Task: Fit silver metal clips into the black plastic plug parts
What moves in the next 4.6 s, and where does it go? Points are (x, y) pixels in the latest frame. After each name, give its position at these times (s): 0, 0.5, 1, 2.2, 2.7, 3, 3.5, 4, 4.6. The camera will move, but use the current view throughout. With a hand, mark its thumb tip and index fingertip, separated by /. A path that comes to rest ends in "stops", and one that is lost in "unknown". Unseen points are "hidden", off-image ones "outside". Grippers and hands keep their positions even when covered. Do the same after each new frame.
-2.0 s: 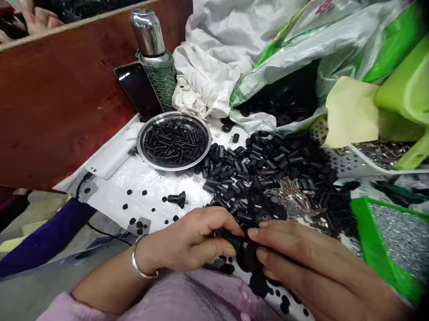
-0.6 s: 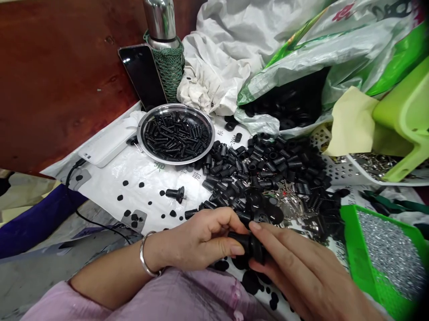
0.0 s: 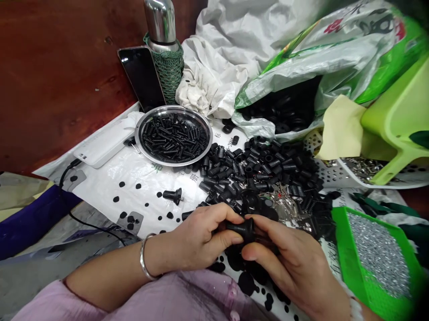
black plastic plug assembly: (244, 231) (244, 233) (250, 234) (255, 234) (257, 236) (252, 233) (215, 211) hidden hidden
left hand: (240, 236)/(239, 226) (238, 238)/(241, 226) (244, 240)/(244, 227) (247, 241)/(254, 234) (251, 242)/(252, 232) (246, 237)/(247, 226) (209, 216)/(217, 204) (190, 189)/(197, 182) (237, 174)/(237, 169)
right hand: (252, 250)/(250, 218) (255, 245)/(248, 214) (257, 259)/(250, 217) (269, 244)/(260, 236) (268, 251)/(257, 224) (264, 247)/(257, 222) (284, 233)/(279, 198) (306, 209)/(299, 208) (304, 206)/(300, 213)

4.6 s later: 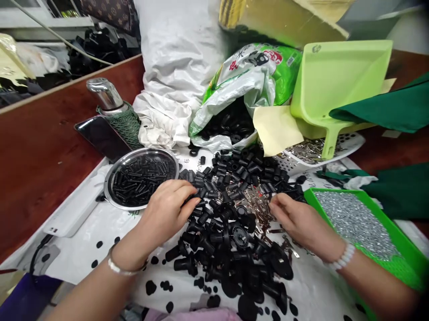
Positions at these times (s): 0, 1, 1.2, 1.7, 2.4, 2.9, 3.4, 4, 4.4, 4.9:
round black plug cap: hidden hidden hidden (246, 218) (244, 233) (247, 233) (249, 233) (243, 245) hidden hidden
silver metal clip: hidden hidden hidden (265, 214) (255, 238) (265, 229) (262, 241) (284, 224) (299, 212) (306, 212)
left hand: (197, 200)/(198, 194) (230, 165)/(228, 169) (226, 166)/(223, 169) (241, 213)/(234, 219) (239, 230)/(238, 239) (238, 227)/(236, 232) (240, 231)/(244, 244) (240, 237)/(247, 249) (210, 213)/(214, 216) (241, 220)/(240, 216)
right hand: (272, 205)/(273, 212) (287, 211)/(278, 213) (296, 210)/(292, 218) (272, 219)/(269, 221) (260, 242)/(258, 244) (272, 236)/(267, 236) (260, 241)/(256, 239) (250, 240)/(247, 238) (300, 219)/(303, 214) (322, 223)/(318, 211)

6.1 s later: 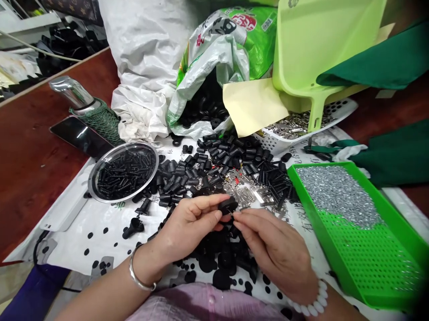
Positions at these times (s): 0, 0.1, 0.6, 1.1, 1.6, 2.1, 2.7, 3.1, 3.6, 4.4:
silver metal clip: (233, 215) (234, 217) (236, 215) (239, 213) (249, 212) (238, 207) (203, 223) (183, 233) hidden hidden
round black plug cap: (228, 206) (230, 207) (235, 210) (235, 212) (258, 206) (244, 208) (212, 228) (191, 239) (186, 236) (187, 231)
black flared plug body: hidden hidden hidden hidden hidden hidden (181, 223) (176, 229) (179, 234) (183, 231)
left hand: (224, 213)/(232, 197) (226, 215)/(234, 198) (234, 219)/(236, 200) (233, 226)/(236, 201) (159, 205)/(163, 196) (161, 200)/(165, 194) (175, 227)/(178, 216) (174, 232)/(177, 223) (177, 231)/(183, 214) (179, 235)/(187, 223)
right hand: (245, 224)/(233, 217) (242, 222)/(235, 217) (243, 217)/(237, 218) (247, 214)/(243, 212) (266, 211)/(267, 209) (252, 214)/(252, 211) (227, 232)/(220, 229) (205, 246)/(194, 242) (193, 245)/(185, 225) (183, 242)/(187, 219)

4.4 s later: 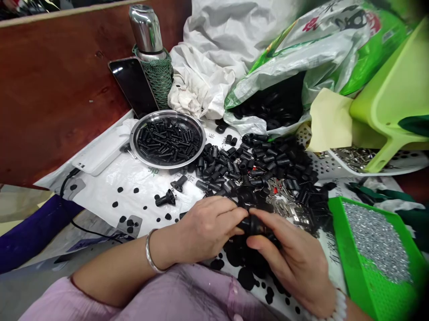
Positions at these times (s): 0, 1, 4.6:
black flared plug body: (244, 225) (251, 231) hidden
left hand: (243, 228)/(247, 218) (249, 234)/(251, 223) (193, 178)/(190, 175)
right hand: (255, 237)/(251, 214) (260, 222)/(265, 269) (305, 202)/(304, 203)

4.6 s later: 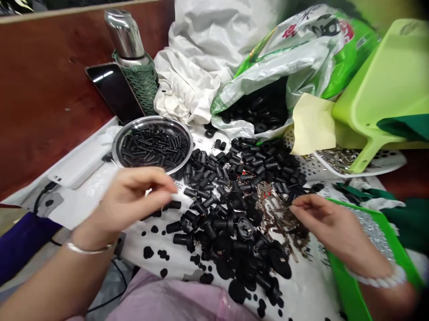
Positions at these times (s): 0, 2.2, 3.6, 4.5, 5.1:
silver metal clip: hidden (312, 242) (263, 249) (252, 270) (247, 257)
round black plug cap: hidden hidden (245, 240) (238, 266) (238, 260)
left hand: (174, 190)/(173, 187) (253, 199)/(257, 192) (236, 254)/(250, 225) (232, 279)/(255, 249) (238, 277)/(253, 244)
right hand: (294, 207)/(293, 208) (329, 261)/(323, 252) (287, 271)/(279, 264) (286, 295)/(255, 283) (259, 261)/(248, 260)

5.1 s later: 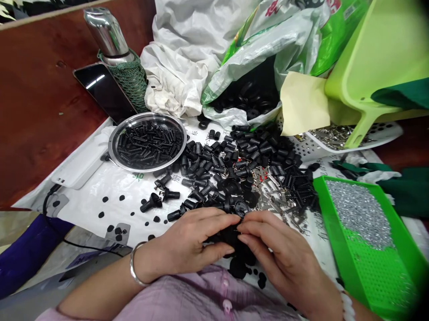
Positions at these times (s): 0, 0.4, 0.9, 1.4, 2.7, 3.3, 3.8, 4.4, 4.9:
silver metal clip: (239, 231) (238, 226) (240, 229) (242, 232) (227, 218) hidden hidden hidden hidden
round black plug cap: (231, 235) (231, 232) (232, 230) (231, 233) (237, 224) (233, 229) (233, 226) stops
black flared plug body: hidden hidden hidden hidden (210, 217) (222, 230) (222, 225) stops
left hand: (232, 249)/(244, 220) (228, 244)/(241, 216) (217, 225)/(229, 219) (221, 225)/(231, 223) (209, 221)/(219, 208) (222, 219)/(222, 219) (221, 211)/(221, 215) (220, 212)/(216, 222) (221, 211)/(217, 221)
right hand: (250, 234)/(240, 234) (244, 224)/(239, 229) (248, 233)/(241, 232) (244, 238)/(237, 230) (254, 232)/(245, 225) (251, 231)/(237, 229) (245, 239)/(231, 217) (243, 234)/(224, 216) (236, 237)/(228, 211)

